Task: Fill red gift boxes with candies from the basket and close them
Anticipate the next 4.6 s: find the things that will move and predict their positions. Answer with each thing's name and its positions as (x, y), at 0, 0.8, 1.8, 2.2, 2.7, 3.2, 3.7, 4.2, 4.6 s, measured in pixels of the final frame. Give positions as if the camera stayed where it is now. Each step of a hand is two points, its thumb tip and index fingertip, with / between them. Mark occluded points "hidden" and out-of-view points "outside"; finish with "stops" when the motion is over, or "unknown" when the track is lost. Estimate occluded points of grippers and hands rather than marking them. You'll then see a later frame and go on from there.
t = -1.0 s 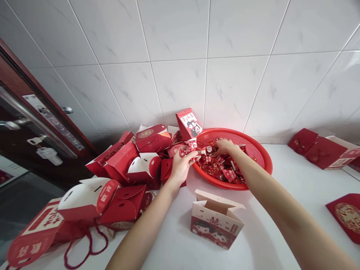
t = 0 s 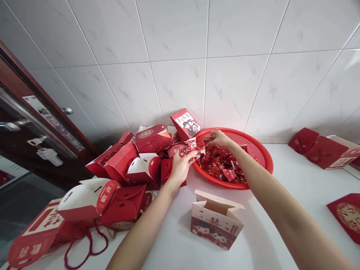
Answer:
right hand: (206, 146)/(205, 141) (207, 144)/(210, 142) (211, 143)/(214, 143) (209, 139)/(210, 138) (210, 142)/(216, 141) (209, 140)/(215, 140) (212, 140)/(214, 140) (213, 143)/(214, 140) (206, 154)/(204, 149)

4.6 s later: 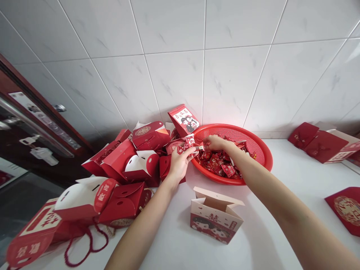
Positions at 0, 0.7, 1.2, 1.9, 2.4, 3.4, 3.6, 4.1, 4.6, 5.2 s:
handful of red wrapped candies: (188, 144) (188, 144) (188, 144) (188, 144) (187, 143) (188, 143) (189, 144) (194, 145) (194, 142) (206, 149)
small red and white wrapped candy: hidden hidden hidden hidden hidden (220, 145) (220, 146) (207, 149) (210, 147) hidden
left hand: (198, 147)/(191, 144) (198, 147)/(191, 144) (198, 147)/(191, 144) (198, 148)/(191, 143) (198, 147)/(191, 143) (198, 146)/(190, 143) (199, 147)/(190, 142) (206, 149)/(197, 141) (201, 143)/(199, 138) (207, 151)/(208, 141)
right hand: (205, 150)/(203, 145) (206, 137)/(207, 139) (203, 138)/(203, 139) (197, 148)/(197, 145) (208, 145)/(205, 145) (223, 147)/(216, 140) (222, 148)/(214, 138) (205, 153)/(204, 154) (207, 149)/(209, 152) (214, 140)/(209, 147)

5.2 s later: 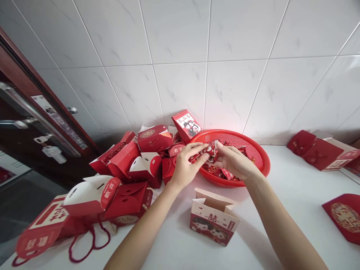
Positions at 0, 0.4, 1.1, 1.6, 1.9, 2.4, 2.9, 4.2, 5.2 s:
red and cream gift box with cartoon couple: (214, 220) (214, 220) (214, 220) (215, 222) (205, 226) (207, 234) (211, 239) hidden hidden
handful of red wrapped candies: (207, 152) (210, 154) (249, 170) (227, 184) (226, 188) (257, 258) outside (224, 220) (241, 248)
left hand: (208, 154)/(209, 145) (203, 155)/(205, 144) (221, 223)/(242, 217) (222, 202)/(224, 209) (219, 200)/(219, 209) (217, 214)/(217, 218) (212, 205)/(201, 222) unknown
right hand: (215, 144)/(209, 150) (213, 156)/(213, 154) (257, 161)/(256, 162) (232, 177)/(229, 176) (228, 180)/(228, 181) (256, 244)/(255, 250) outside (230, 204)/(241, 220) (238, 240)/(236, 254)

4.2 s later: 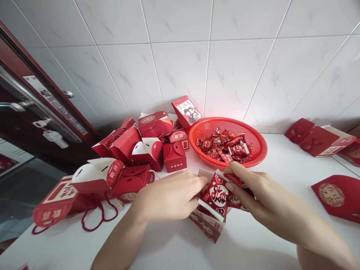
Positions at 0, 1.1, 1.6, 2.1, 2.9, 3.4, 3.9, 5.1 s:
red and cream gift box with cartoon couple: hidden hidden (208, 201) (211, 212) (204, 203) (205, 201) (210, 205) (210, 195)
handful of red wrapped candies: (222, 193) (235, 214) (236, 222) (228, 190) (204, 185) (208, 195) (208, 195) hidden
right hand: (227, 180)/(236, 192) (233, 207)/(231, 219) (236, 218)/(229, 234) (222, 182)/(226, 190) (226, 187)/(220, 191) (222, 180)/(230, 191) (222, 180)/(219, 188) (234, 202)/(227, 182)

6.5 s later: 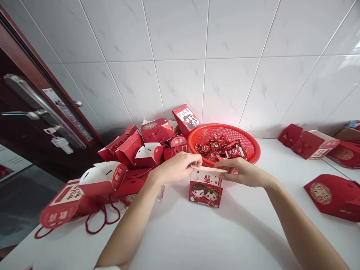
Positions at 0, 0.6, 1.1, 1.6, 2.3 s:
red and cream gift box with cartoon couple: (206, 187) (214, 188) (215, 190) (210, 184) (210, 187)
left hand: (194, 167)/(197, 172) (199, 157)/(205, 156) (201, 165)/(206, 161) (204, 165)/(210, 156) (203, 173)/(199, 178)
right hand: (219, 175)/(215, 176) (226, 161)/(219, 156) (225, 162)/(218, 160) (217, 164)/(212, 163) (225, 175)/(228, 177)

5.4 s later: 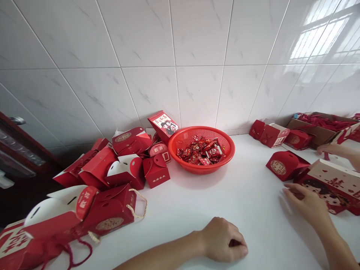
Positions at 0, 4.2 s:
red gift box with white patterned side: (274, 135) (237, 142)
left hand: (244, 253)/(245, 256) (241, 239)/(246, 242)

